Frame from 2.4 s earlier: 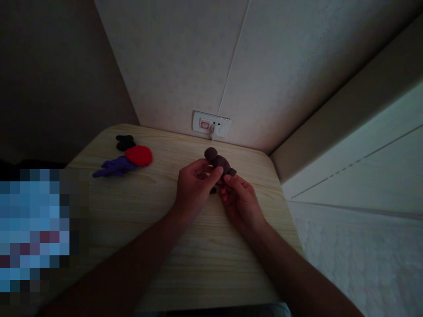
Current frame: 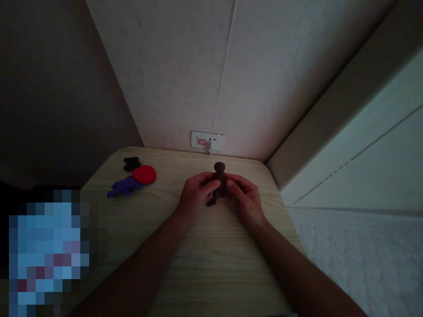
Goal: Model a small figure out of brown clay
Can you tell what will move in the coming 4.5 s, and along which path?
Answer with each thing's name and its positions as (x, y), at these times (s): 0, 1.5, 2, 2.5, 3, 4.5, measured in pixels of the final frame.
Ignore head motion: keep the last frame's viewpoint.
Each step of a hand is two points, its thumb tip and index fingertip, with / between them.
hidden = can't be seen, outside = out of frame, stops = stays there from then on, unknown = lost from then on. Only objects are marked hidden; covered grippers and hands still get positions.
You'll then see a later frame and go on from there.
brown clay figure: (220, 180) (232, 177) stops
right hand: (227, 180)/(223, 177) (230, 180)/(236, 176) (228, 182)/(235, 179) (234, 177)/(237, 176) (233, 177)/(237, 177) (231, 177)/(234, 180)

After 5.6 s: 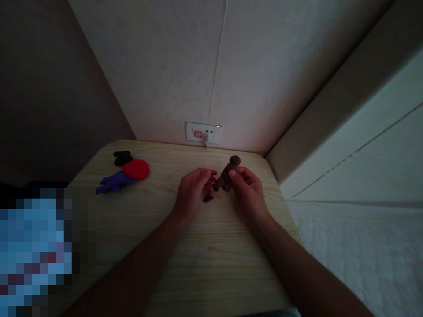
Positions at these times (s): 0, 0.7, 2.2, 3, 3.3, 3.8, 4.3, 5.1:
brown clay figure: (228, 173) (218, 175) (202, 165) (204, 166) (204, 166) (204, 166) (207, 170) (205, 178)
small brown clay piece: (215, 188) (215, 188) (222, 182) (225, 180) (219, 179) (226, 180) (228, 173) (224, 179)
left hand: (213, 170)/(217, 175) (215, 170)/(215, 172) (200, 160)/(203, 161) (202, 161)/(204, 162) (202, 161)/(204, 162) (202, 161)/(204, 162) (205, 163)/(208, 170) (202, 172)/(201, 170)
right hand: (230, 170)/(230, 172) (236, 167)/(225, 174) (219, 179)/(228, 187) (226, 170)/(226, 184) (221, 179)/(225, 175) (227, 170)/(224, 185) (230, 169)/(226, 172) (227, 172)/(227, 174)

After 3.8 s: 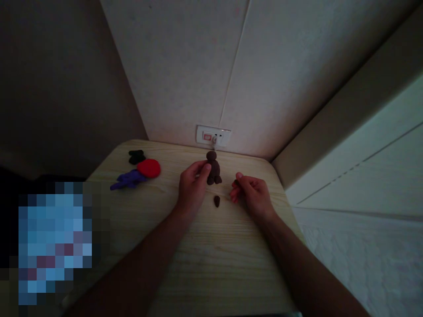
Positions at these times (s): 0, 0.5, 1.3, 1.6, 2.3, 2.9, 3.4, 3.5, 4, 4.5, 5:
brown clay figure: (213, 168) (217, 172) (213, 180) (211, 180) (208, 170) stops
left hand: (212, 163)/(213, 164) (214, 165)/(216, 172) (210, 174)/(209, 172) (207, 174)/(207, 172) (227, 183)/(227, 175) (226, 180)/(231, 180) (225, 181)/(232, 181) (226, 181)/(230, 175) (225, 180)/(228, 179) (229, 179)/(230, 183) (228, 181)/(229, 184)
right hand: (236, 173)/(232, 187) (239, 172)/(234, 175) (235, 174)/(235, 177) (234, 175)/(233, 178) (230, 183)/(231, 179) (231, 181)/(230, 182) (228, 184)/(230, 179) (230, 183)/(232, 179) (227, 186)/(229, 180) (233, 183)/(230, 187) (231, 181)/(233, 183)

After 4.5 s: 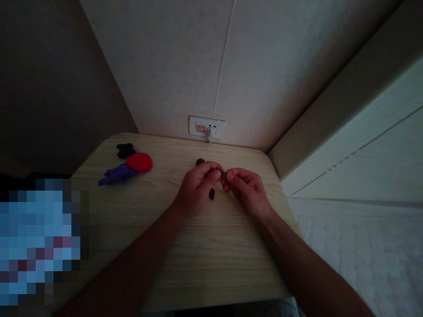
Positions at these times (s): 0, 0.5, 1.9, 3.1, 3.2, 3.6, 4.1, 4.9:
left hand: (222, 171)/(224, 175) (222, 174)/(223, 176) (228, 175)/(220, 165) (229, 175)/(225, 175) (227, 176)/(226, 177) (226, 174)/(226, 178) (232, 178)/(225, 168) (225, 173)/(225, 174)
right hand: (227, 175)/(224, 179) (225, 173)/(227, 175) (227, 174)/(231, 171) (222, 178)/(225, 174) (225, 176)/(226, 177) (229, 173)/(230, 169) (227, 176)/(224, 172) (222, 182)/(224, 169)

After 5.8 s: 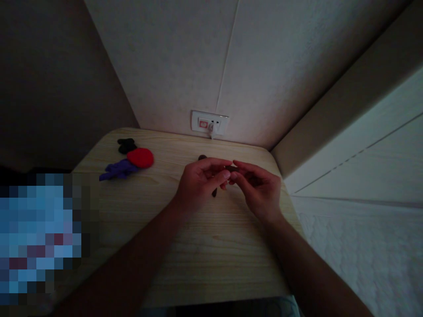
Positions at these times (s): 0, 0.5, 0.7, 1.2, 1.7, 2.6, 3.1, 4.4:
right hand: (230, 174)/(232, 163) (230, 174)/(231, 169) (231, 175)/(232, 168) (229, 177)/(236, 171) (232, 174)/(227, 165) (233, 172)/(234, 171) (228, 174)/(230, 174) (234, 169)/(234, 165)

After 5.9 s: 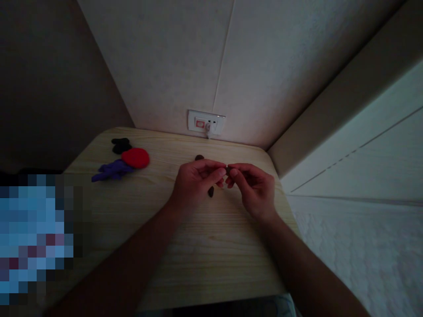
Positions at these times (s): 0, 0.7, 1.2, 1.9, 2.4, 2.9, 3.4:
left hand: (230, 171)/(227, 168) (230, 174)/(229, 172) (228, 173)/(229, 172) (229, 173)/(229, 169) (224, 172)/(226, 169) (223, 169)/(224, 179) (227, 174)/(226, 168)

